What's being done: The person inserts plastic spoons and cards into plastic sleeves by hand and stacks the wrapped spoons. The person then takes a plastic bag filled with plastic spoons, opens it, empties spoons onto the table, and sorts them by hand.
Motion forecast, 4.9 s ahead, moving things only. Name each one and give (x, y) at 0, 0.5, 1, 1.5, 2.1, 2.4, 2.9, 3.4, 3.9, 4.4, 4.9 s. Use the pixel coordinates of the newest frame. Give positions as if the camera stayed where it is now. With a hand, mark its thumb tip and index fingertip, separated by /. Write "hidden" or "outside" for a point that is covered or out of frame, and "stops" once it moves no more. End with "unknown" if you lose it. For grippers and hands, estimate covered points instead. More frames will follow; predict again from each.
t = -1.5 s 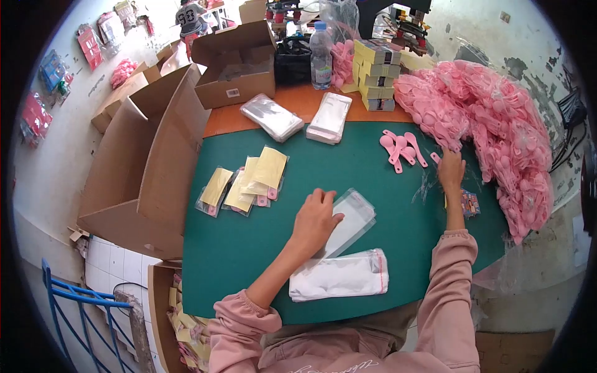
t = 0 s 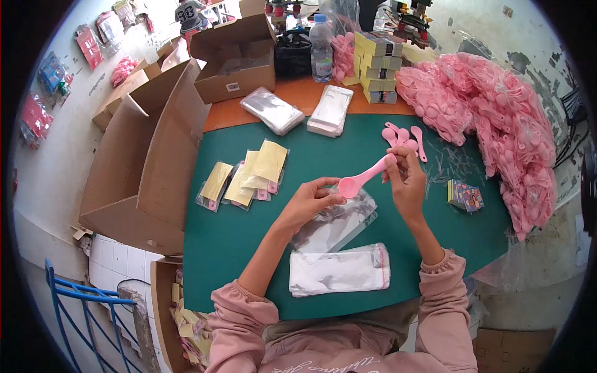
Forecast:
pink plastic spoon: (365, 176) (357, 187) (336, 225) (321, 213) (318, 207) (320, 201) (339, 196) (342, 165) hidden hidden hidden
clear plastic sleeve: (325, 216) (327, 216) (336, 214) (323, 206) (323, 201) (328, 197) (341, 192) (345, 166) (332, 170) (328, 173) (320, 180)
picture card with yellow back: (467, 196) (467, 196) (467, 196) (468, 196) (374, 169) (360, 179) (343, 184) (344, 158) (331, 161) (326, 165) (318, 167)
left hand: (343, 198)/(341, 183) (345, 200)/(346, 185) (347, 182)/(356, 195) (336, 175)/(347, 184) (338, 174)/(347, 186) (347, 177)/(350, 188) (328, 196)/(329, 182) (313, 196)/(304, 173) (314, 202)/(305, 184) (316, 204)/(317, 186) (321, 211)/(335, 207)
right hand: (387, 159)/(387, 155) (376, 166)/(380, 160) (380, 184)/(352, 191) (482, 196)/(488, 191) (388, 170)/(386, 163) (369, 178)/(370, 183) (362, 194)/(364, 193) (366, 181)/(366, 176) (324, 213)/(327, 205) (324, 222)/(327, 216) (430, 169)/(433, 166)

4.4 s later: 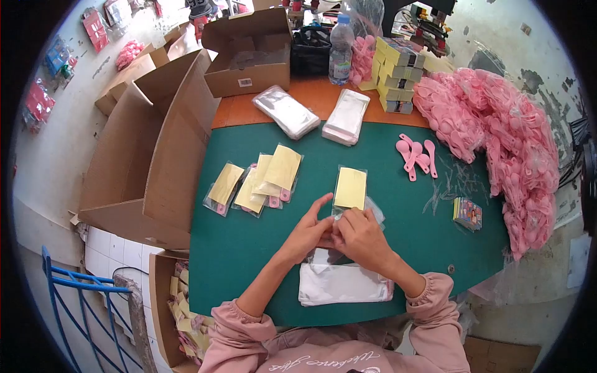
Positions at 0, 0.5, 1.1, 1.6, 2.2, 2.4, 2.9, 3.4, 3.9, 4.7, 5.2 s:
clear plastic sleeve: (350, 193) (344, 202) (352, 202) (350, 200) (348, 204) (347, 205) (295, 188) stops
picture card with yellow back: (351, 188) (346, 193) (353, 194) (351, 195) (348, 199) (348, 201) (298, 185) stops
pink plastic spoon: (432, 158) (432, 158) (432, 158) (432, 158) (432, 158) (432, 158) (431, 153) (426, 173) (390, 213) (378, 221) (380, 234)
clear plastic sleeve: hidden hidden hidden hidden hidden hidden (351, 224) (347, 227) (334, 221) (359, 228) (379, 228)
left hand: (330, 217)/(330, 197) (334, 224)/(348, 221) (339, 225)/(343, 217) (339, 225)/(336, 225) (333, 219)/(330, 214) (334, 223)/(336, 210) (338, 215)/(333, 198) (349, 219)/(348, 207) (346, 208)/(342, 201) (374, 214)/(375, 202) (382, 212)/(386, 219)
right hand: (336, 235)/(340, 230) (441, 189)/(444, 186) (367, 226)/(370, 219) (365, 219)/(366, 220) (363, 221)/(365, 214) (364, 223)/(362, 209) (438, 166)/(440, 164) (445, 172)/(447, 166) (405, 198)/(413, 196) (397, 202)/(405, 199) (412, 206)/(412, 206)

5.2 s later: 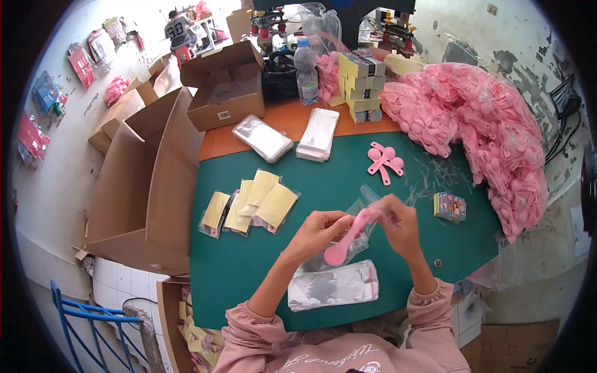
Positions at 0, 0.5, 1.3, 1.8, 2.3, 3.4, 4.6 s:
pink plastic spoon: (348, 238) (324, 240) (329, 243) (325, 243) (334, 254) (334, 212) hidden
clear plastic sleeve: (347, 233) (325, 228) (340, 232) (336, 232) (340, 247) (331, 202) (329, 221)
picture card with yellow back: (451, 206) (451, 206) (401, 201) (395, 204) (364, 236) (334, 191) (329, 214)
left hand: (348, 218)/(356, 224) (320, 208)/(335, 210) (345, 215)/(353, 222) (343, 214)/(352, 223) (356, 233)/(358, 226) (310, 240)/(308, 226) (313, 245)/(316, 225)
right hand: (374, 209)/(376, 209) (469, 173)/(474, 167) (419, 199)/(419, 193) (410, 199)/(411, 195) (367, 240)/(370, 229) (338, 255)/(334, 239) (323, 260)/(326, 253)

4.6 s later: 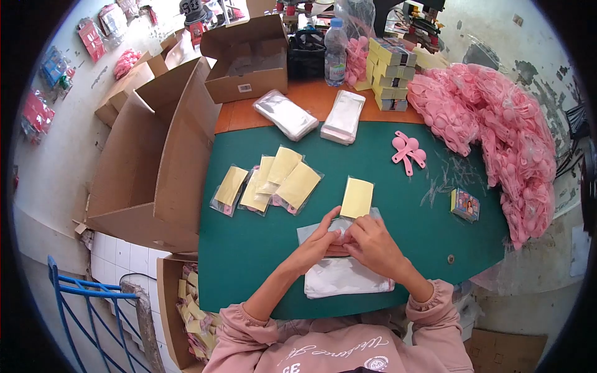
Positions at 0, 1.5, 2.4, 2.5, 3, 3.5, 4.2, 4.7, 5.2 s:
clear plastic sleeve: (355, 206) (358, 210) (356, 207) (357, 207) (290, 175) (313, 183) stops
picture card with yellow back: (357, 199) (357, 203) (355, 202) (355, 202) (290, 171) (314, 180) stops
pink plastic spoon: (405, 150) (405, 150) (405, 150) (405, 150) (407, 146) (419, 160) (397, 201) stops
left hand: (337, 230)/(340, 210) (349, 240)/(348, 230) (347, 228)/(342, 223) (348, 228)/(346, 221) (313, 198)/(312, 181) (352, 215)/(355, 195) (357, 214)/(355, 205) (358, 206)/(351, 196) (365, 211)/(363, 200)
right hand: (346, 246)/(351, 239) (371, 234)/(373, 229) (372, 222)/(375, 218) (372, 222)/(372, 216) (394, 157)/(391, 152) (432, 163)/(426, 158) (417, 189)/(409, 186) (410, 192)/(406, 187) (414, 189)/(411, 181)

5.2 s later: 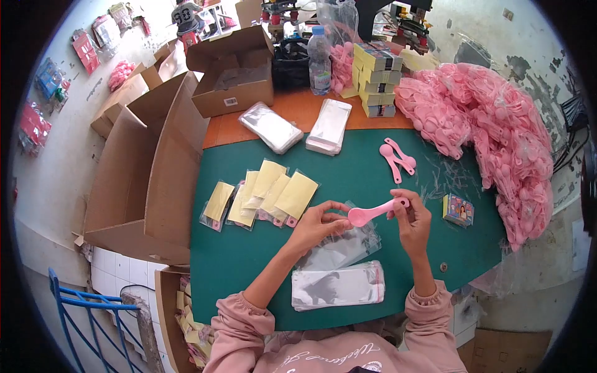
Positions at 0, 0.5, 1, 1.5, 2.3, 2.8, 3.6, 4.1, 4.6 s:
pink plastic spoon: (377, 211) (380, 213) (361, 237) (350, 248) (307, 255) (320, 248) (329, 250) (321, 250) (320, 256)
clear plastic sleeve: (331, 237) (334, 240) (349, 245) (348, 241) (317, 231) (326, 233) (339, 239) (337, 235) (329, 247)
picture card with yellow back: (460, 210) (460, 210) (460, 210) (460, 210) (471, 209) (384, 195) (372, 230) (368, 219) (346, 233)
left hand: (349, 224)/(347, 212) (352, 225)/(352, 214) (358, 224)/(363, 214) (358, 222)/(371, 225) (323, 202)/(343, 197) (339, 211)/(346, 219) (354, 231)/(357, 223) (349, 221)/(350, 220) (350, 226)/(357, 209)
right hand: (398, 200)/(395, 192) (397, 200)/(394, 189) (377, 205)/(379, 190) (396, 240)/(382, 216) (482, 198)/(484, 199) (401, 192)/(401, 188) (377, 213)/(371, 203) (436, 161)/(432, 155) (361, 229)/(361, 221)

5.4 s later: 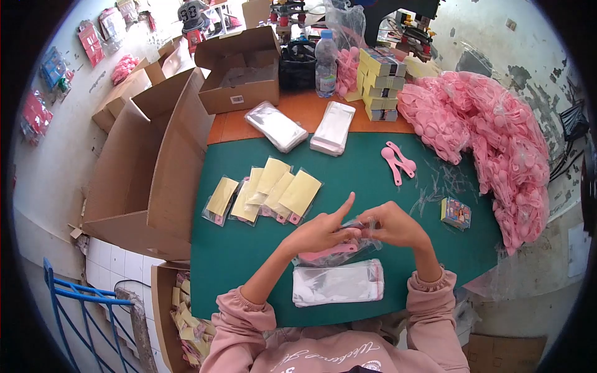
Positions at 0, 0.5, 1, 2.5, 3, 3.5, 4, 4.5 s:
pink plastic spoon: (327, 252) (357, 233) (351, 222) (354, 220) (354, 227) (354, 228) hidden hidden
clear plastic sleeve: (336, 244) (359, 229) (343, 210) (345, 211) (343, 210) (342, 211) (298, 187) (298, 187)
picture card with yellow back: (343, 235) (357, 225) (342, 200) (345, 201) (342, 204) (341, 206) (299, 184) (299, 184)
pink plastic spoon: hidden hidden (399, 162) (399, 162) (399, 162) (399, 162) (401, 164) (449, 145)
left hand: (355, 233)/(353, 192) (330, 235)/(334, 205) (326, 232)/(328, 218) (328, 231)/(337, 222) (337, 238)/(333, 235) (334, 231)/(328, 230) (293, 213)/(293, 195) (348, 234)/(352, 220)
right hand: (359, 236)/(356, 224) (379, 224)/(383, 219) (350, 251)/(348, 238) (361, 232)/(362, 224) (359, 229)/(360, 229) (358, 226)/(361, 216) (389, 174)/(394, 168) (451, 153)/(449, 147)

